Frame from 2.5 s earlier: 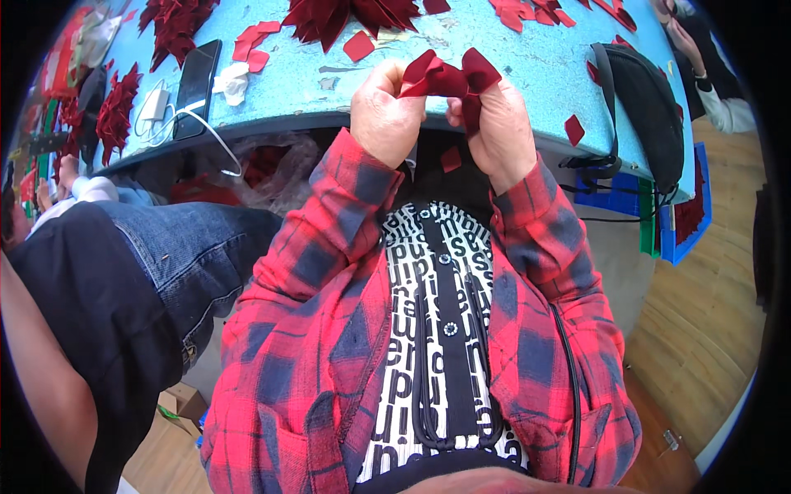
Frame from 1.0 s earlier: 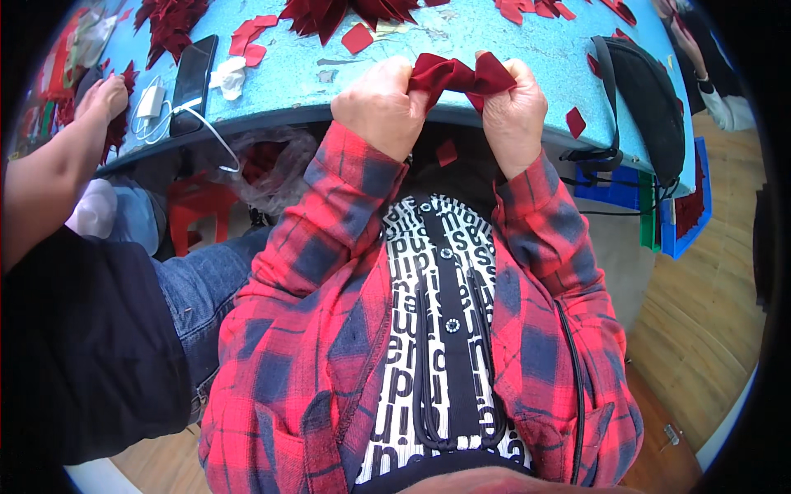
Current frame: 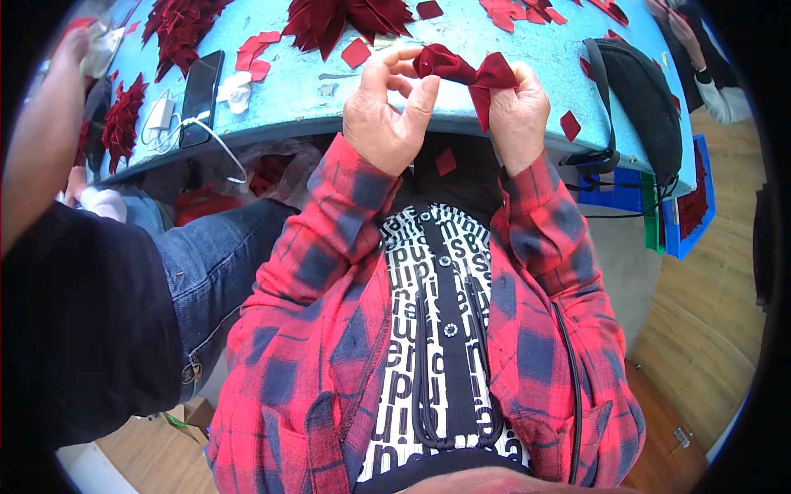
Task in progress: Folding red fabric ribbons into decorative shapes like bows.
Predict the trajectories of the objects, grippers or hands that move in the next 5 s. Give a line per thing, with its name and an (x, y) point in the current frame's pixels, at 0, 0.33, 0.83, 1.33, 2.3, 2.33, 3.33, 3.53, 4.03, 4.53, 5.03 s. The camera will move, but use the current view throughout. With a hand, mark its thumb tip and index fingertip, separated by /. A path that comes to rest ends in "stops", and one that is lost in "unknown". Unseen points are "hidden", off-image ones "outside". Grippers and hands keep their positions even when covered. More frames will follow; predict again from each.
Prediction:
dark red velvet ribbon bow: (467, 74) (464, 76) (464, 80) (474, 83) (495, 82) (494, 82) (460, 87) (461, 79) (469, 87) (456, 112) (455, 126)
left hand: (438, 88)/(408, 55) (441, 79)/(412, 52) (439, 79)/(429, 73) (449, 81)/(445, 76) (446, 104)/(449, 89) (432, 94)/(439, 78) (454, 107)/(450, 75) (449, 100)/(441, 72) (443, 98)/(434, 80) (426, 112)/(420, 100) (434, 124)/(440, 115)
right hand: (489, 67)/(488, 77) (486, 69)/(491, 82) (484, 70)/(494, 85) (486, 71)/(502, 84) (504, 69)/(516, 75) (505, 69)/(517, 74) (422, 97)/(414, 93) (415, 96)/(403, 101) (426, 98)/(410, 103) (425, 106)/(429, 97) (438, 102)/(456, 95)

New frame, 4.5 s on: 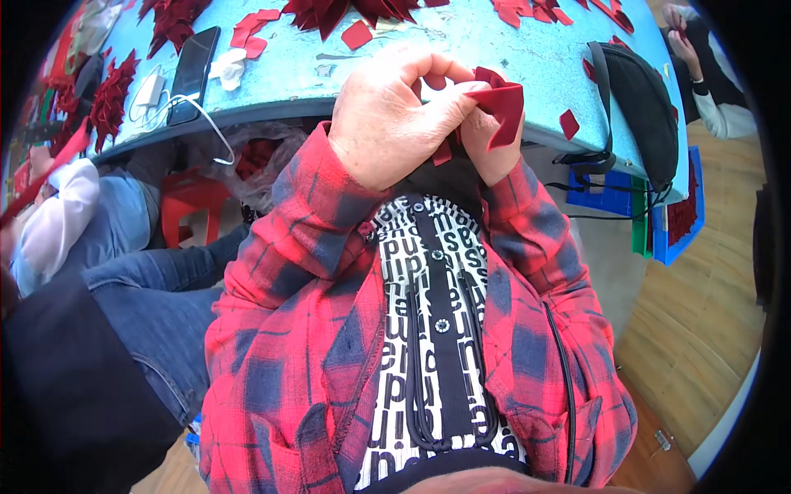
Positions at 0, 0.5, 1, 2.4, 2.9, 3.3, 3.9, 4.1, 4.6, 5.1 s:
dark red velvet ribbon bow: (492, 99) (488, 114) (496, 133) (479, 105) (479, 107) (483, 116) (476, 107) (478, 104) (471, 95) (456, 89)
left hand: (468, 93)/(460, 80) (473, 108)/(477, 99) (473, 129)/(472, 121) (469, 115)/(462, 62) (466, 123)/(460, 69) (474, 130)/(486, 95) (470, 119)/(484, 84) (469, 108)/(478, 78) (447, 89)/(460, 60) (427, 71)/(434, 57)
right hand: (452, 89)/(457, 80) (466, 86)/(486, 81) (471, 102)/(494, 94) (480, 95)/(497, 88) (488, 87)/(507, 90) (482, 91)/(501, 93) (486, 90)/(498, 89) (485, 94)/(498, 89) (486, 92)/(508, 86) (472, 90)/(490, 84)

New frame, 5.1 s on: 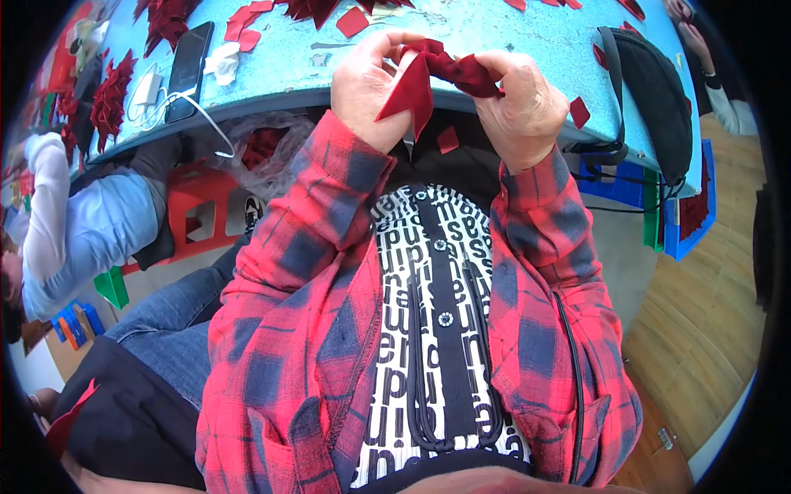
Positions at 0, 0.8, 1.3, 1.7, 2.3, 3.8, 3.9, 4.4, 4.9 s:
dark red velvet ribbon bow: (445, 69) (446, 59) (480, 30) (476, 15) (492, 43) outside outside outside outside
left hand: (411, 51)/(419, 36) (413, 42)/(428, 44) (423, 10)/(440, 8) outside (459, 4)/(468, 5) outside outside outside outside
right hand: (464, 70)/(482, 61) (468, 57)/(489, 43) (514, 28)/(509, 26) (513, 14)/(504, 20) (511, 34)/(532, 25) outside outside outside outside

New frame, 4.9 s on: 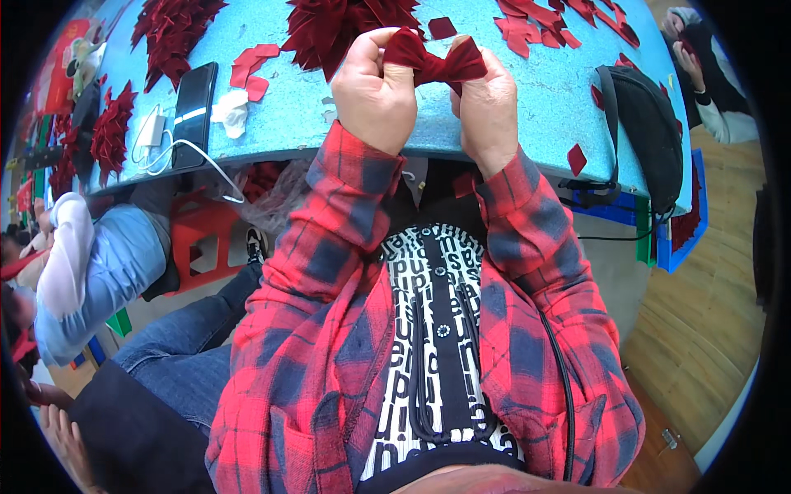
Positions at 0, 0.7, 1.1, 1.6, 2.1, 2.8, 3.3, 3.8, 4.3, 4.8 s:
dark red velvet ribbon bow: (434, 68) (433, 86) (444, 82) (455, 72) (454, 53) (445, 67) (442, 68) (431, 87) (439, 88) (459, 87)
left hand: (408, 40)/(408, 34) (414, 60)/(419, 61) (434, 55)/(448, 62) (451, 40)/(463, 48) (426, 26)/(422, 23) (421, 45)/(409, 57) (412, 54)/(389, 57) (386, 87)/(375, 67) (410, 70)/(389, 70) (429, 61)/(415, 74)
right hand: (463, 44)/(444, 60) (449, 80)/(430, 100) (456, 79)/(437, 89) (466, 73)/(446, 82) (479, 47)/(466, 49) (474, 50)/(472, 60) (474, 50)/(491, 74) (467, 94)/(483, 77) (470, 86)/(494, 84) (489, 82)/(505, 91)

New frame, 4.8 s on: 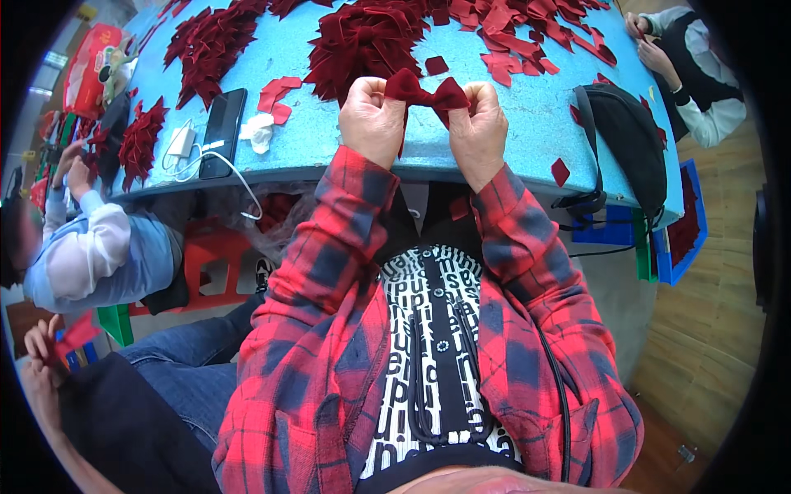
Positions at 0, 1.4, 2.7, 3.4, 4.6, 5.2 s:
dark red velvet ribbon bow: (425, 98) (412, 103) (406, 112) (428, 122) (436, 132) (442, 133)
left hand: (402, 79)/(396, 91) (386, 84)/(395, 93) (397, 96)/(396, 104) (421, 108)/(413, 101) (417, 116)/(415, 100) (448, 139)/(446, 118)
right hand: (445, 91)/(461, 98) (428, 113)/(436, 87) (408, 124)/(411, 111) (436, 103)/(432, 105) (446, 114)/(443, 122) (453, 105)/(445, 100)

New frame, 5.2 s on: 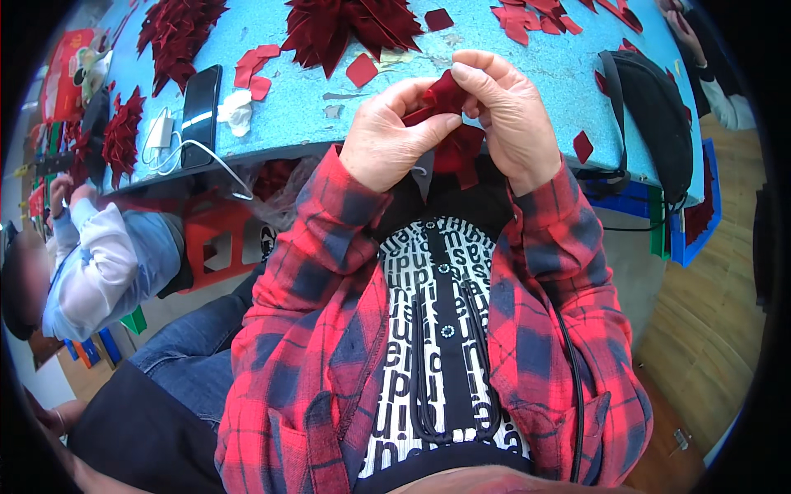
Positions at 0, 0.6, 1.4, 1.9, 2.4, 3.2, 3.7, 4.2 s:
dark red velvet ribbon bow: (449, 109) (462, 106) (447, 106) (429, 112) (437, 121) (450, 121) (468, 83) (457, 98)
left hand: (458, 118)/(453, 86) (438, 104)/(442, 102) (423, 114)/(430, 108) (424, 131)/(413, 112) (419, 136)/(419, 125) (412, 133)/(441, 126) (415, 103)/(436, 97) (458, 105)/(458, 94)
right hand: (464, 68)/(452, 61) (476, 70)/(463, 51) (453, 95)/(439, 102) (438, 103)/(427, 116) (433, 121)/(426, 112) (458, 119)/(445, 109) (491, 92)/(471, 67) (477, 118)/(467, 78)

